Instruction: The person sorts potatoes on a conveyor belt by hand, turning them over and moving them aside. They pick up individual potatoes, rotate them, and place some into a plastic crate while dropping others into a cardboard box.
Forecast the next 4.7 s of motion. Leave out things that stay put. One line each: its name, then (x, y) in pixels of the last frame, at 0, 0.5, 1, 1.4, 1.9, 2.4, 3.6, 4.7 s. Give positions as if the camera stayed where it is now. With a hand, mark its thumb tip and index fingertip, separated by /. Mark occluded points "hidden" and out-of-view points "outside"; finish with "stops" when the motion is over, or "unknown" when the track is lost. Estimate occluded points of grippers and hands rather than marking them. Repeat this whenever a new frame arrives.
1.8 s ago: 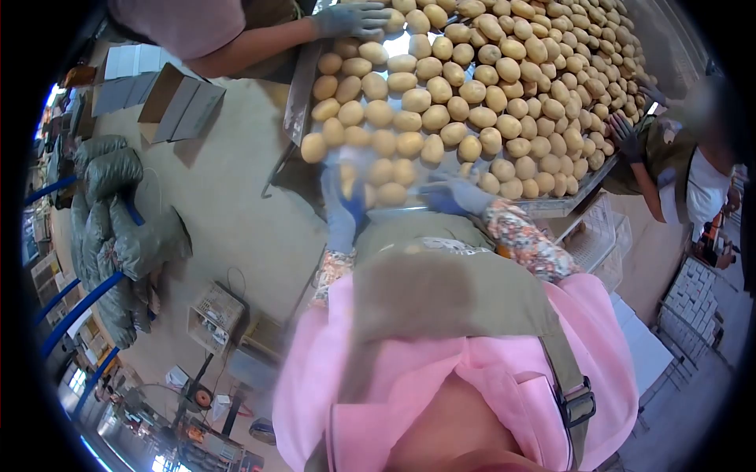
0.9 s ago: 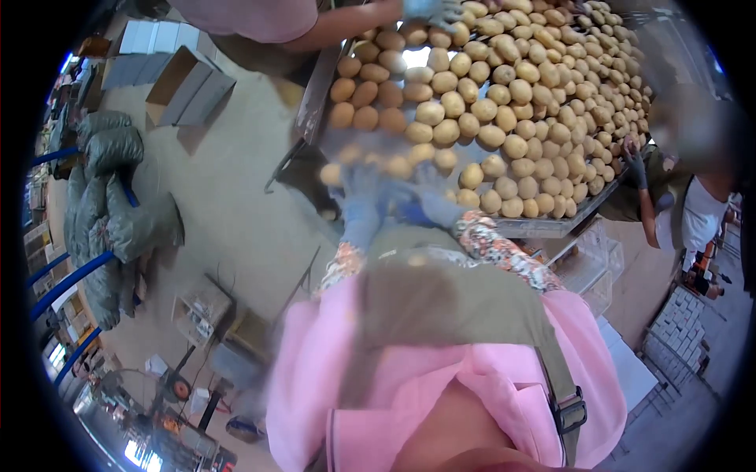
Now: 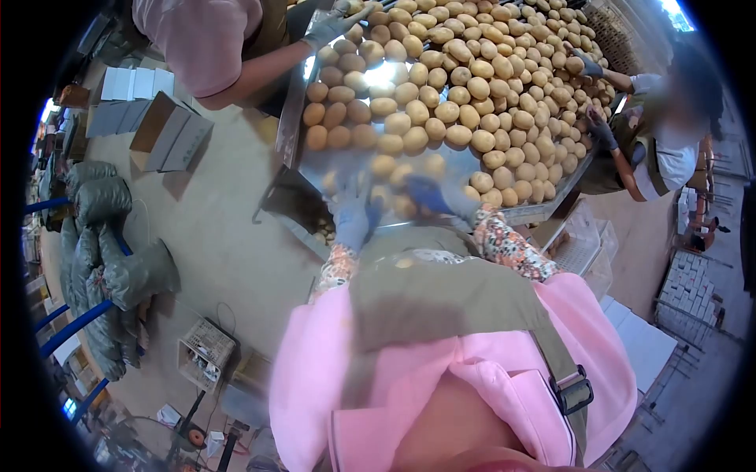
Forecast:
left hand: (376, 200)/(362, 175) (343, 173)/(318, 149) (376, 131)/(359, 111) (384, 173)/(371, 148) (345, 199)/(320, 178) (364, 199)/(345, 171) (369, 169)/(380, 168) (410, 199)/(398, 190)
right hand: (416, 196)/(406, 185) (401, 193)/(389, 186) (426, 135)/(420, 113) (425, 172)/(421, 150) (436, 211)/(431, 188) (460, 191)/(456, 176) (426, 199)/(429, 173) (405, 213)/(400, 185)

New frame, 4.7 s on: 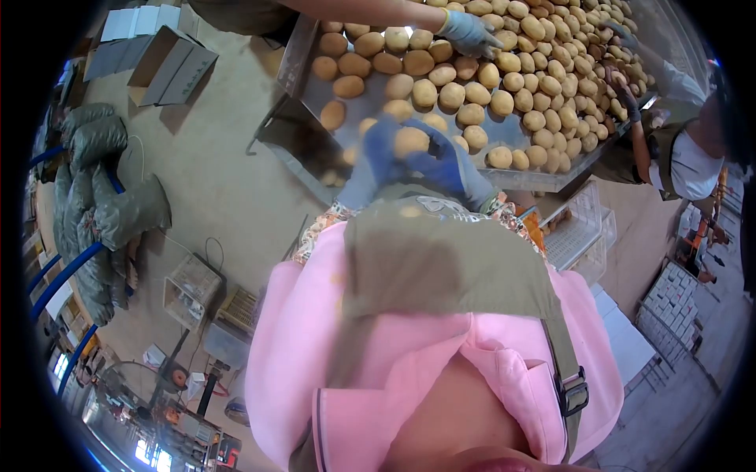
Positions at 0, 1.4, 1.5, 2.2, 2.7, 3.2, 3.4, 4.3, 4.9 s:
yellow potato: (410, 143) (421, 140) (425, 143) (429, 143) (486, 164) (505, 164) (495, 157) (475, 127) (448, 155)
left hand: (417, 142)/(406, 131) (414, 137)/(417, 134) (414, 130)/(420, 135) (417, 145)/(420, 138) (452, 132)/(451, 139) (401, 153)/(407, 127) (366, 155)/(362, 123) (418, 72)/(405, 41) (352, 146)/(333, 116)
right hand: (410, 157)/(408, 126) (426, 150)/(418, 129) (427, 149)/(420, 129) (442, 145)/(429, 124) (502, 155)/(477, 144) (521, 170)/(512, 146) (509, 159)/(503, 135) (469, 112)/(466, 103) (445, 142)/(443, 123)

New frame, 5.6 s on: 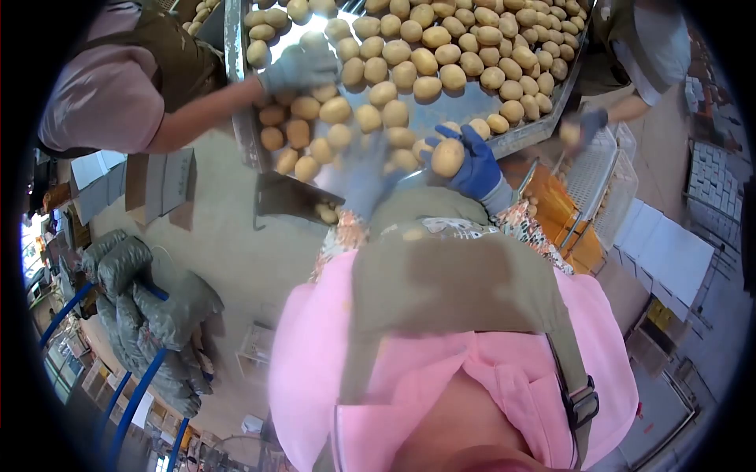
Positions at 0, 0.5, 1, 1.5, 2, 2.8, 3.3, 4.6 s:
yellow potato: (448, 157) (455, 129) (433, 132) (438, 145) (477, 144) hidden hidden hidden
left hand: (401, 172)/(386, 138) (327, 164)/(300, 148) (376, 158)/(355, 131) (352, 184)/(322, 166) (380, 165)/(369, 139) (367, 162)/(346, 136) (315, 152)/(284, 136) (373, 145)/(358, 123)
right hand: (438, 175)/(451, 132) (449, 119)/(440, 103) (419, 134)/(421, 116) (425, 159)/(422, 139) (465, 153)/(477, 128) (400, 140)/(390, 131) (387, 161)/(381, 151) (453, 128)/(453, 114)

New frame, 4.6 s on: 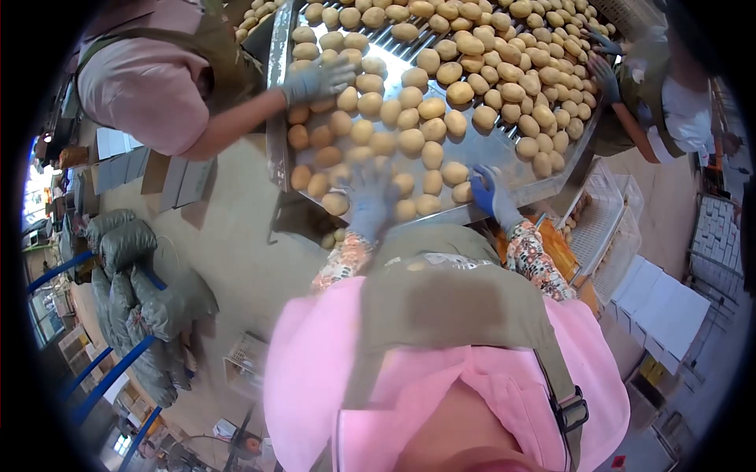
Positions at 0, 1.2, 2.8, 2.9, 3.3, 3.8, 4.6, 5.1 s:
yellow potato: hidden hidden hidden (411, 191) (442, 176) (444, 182) (462, 175) (539, 251)
left hand: (394, 185)/(383, 161) (405, 77)/(388, 62) (421, 208)/(400, 185) (419, 204)/(393, 179) (411, 188)/(395, 163) (347, 230)/(319, 216) (390, 193)/(374, 164) (333, 194)/(310, 172)
right hand: (471, 178)/(472, 165) (466, 171)/(460, 150) (418, 200)/(401, 184) (413, 182)/(404, 173) (436, 176)/(433, 161) (430, 196)/(443, 169) (446, 187)/(464, 154) (540, 234)/(536, 233)

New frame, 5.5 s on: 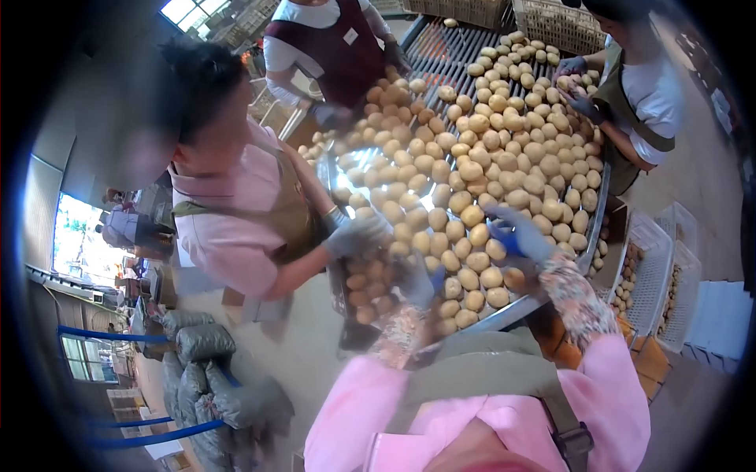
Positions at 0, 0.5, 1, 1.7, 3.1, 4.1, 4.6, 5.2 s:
left hand: (438, 272)/(413, 250) (411, 319)/(391, 299) (456, 267)/(435, 242) (415, 331)/(405, 318) (403, 264)/(388, 250) (415, 330)/(393, 313) (409, 288)/(394, 273) (444, 276)/(436, 259)
right hand: (505, 228)/(498, 222) (481, 291)/(480, 264) (523, 193)/(526, 178) (481, 298)/(470, 283) (455, 274)/(469, 273) (464, 256)/(458, 258) (514, 269)/(520, 274) (483, 285)/(479, 271)

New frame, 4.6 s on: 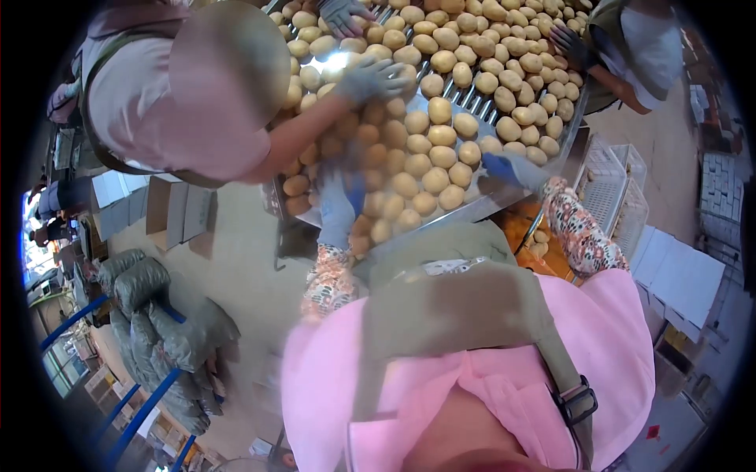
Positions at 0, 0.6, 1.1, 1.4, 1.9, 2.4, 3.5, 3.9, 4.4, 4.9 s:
yellow potato: hidden hidden hidden (427, 162) (428, 185) (545, 210) hidden hidden hidden hidden
yellow potato: hidden hidden hidden hidden hidden hidden hidden (383, 204) (371, 216) (403, 185)
left hand: (359, 176)/(339, 158) (398, 162)/(389, 142) (410, 154)/(404, 141) (407, 161)/(415, 144) (442, 193)/(425, 168) (391, 208)/(383, 194) (350, 219)/(331, 204) (392, 206)/(375, 189) (383, 221)/(368, 200) (411, 199)/(380, 157)
right hand: (485, 161)/(488, 168) (453, 175)/(447, 159) (439, 185)/(437, 151) (433, 188)/(430, 141) (455, 199)/(427, 165) (532, 215)/(538, 202) (416, 226)/(407, 214) (452, 188)/(441, 173) (446, 201)/(452, 176) (401, 209)/(393, 162)

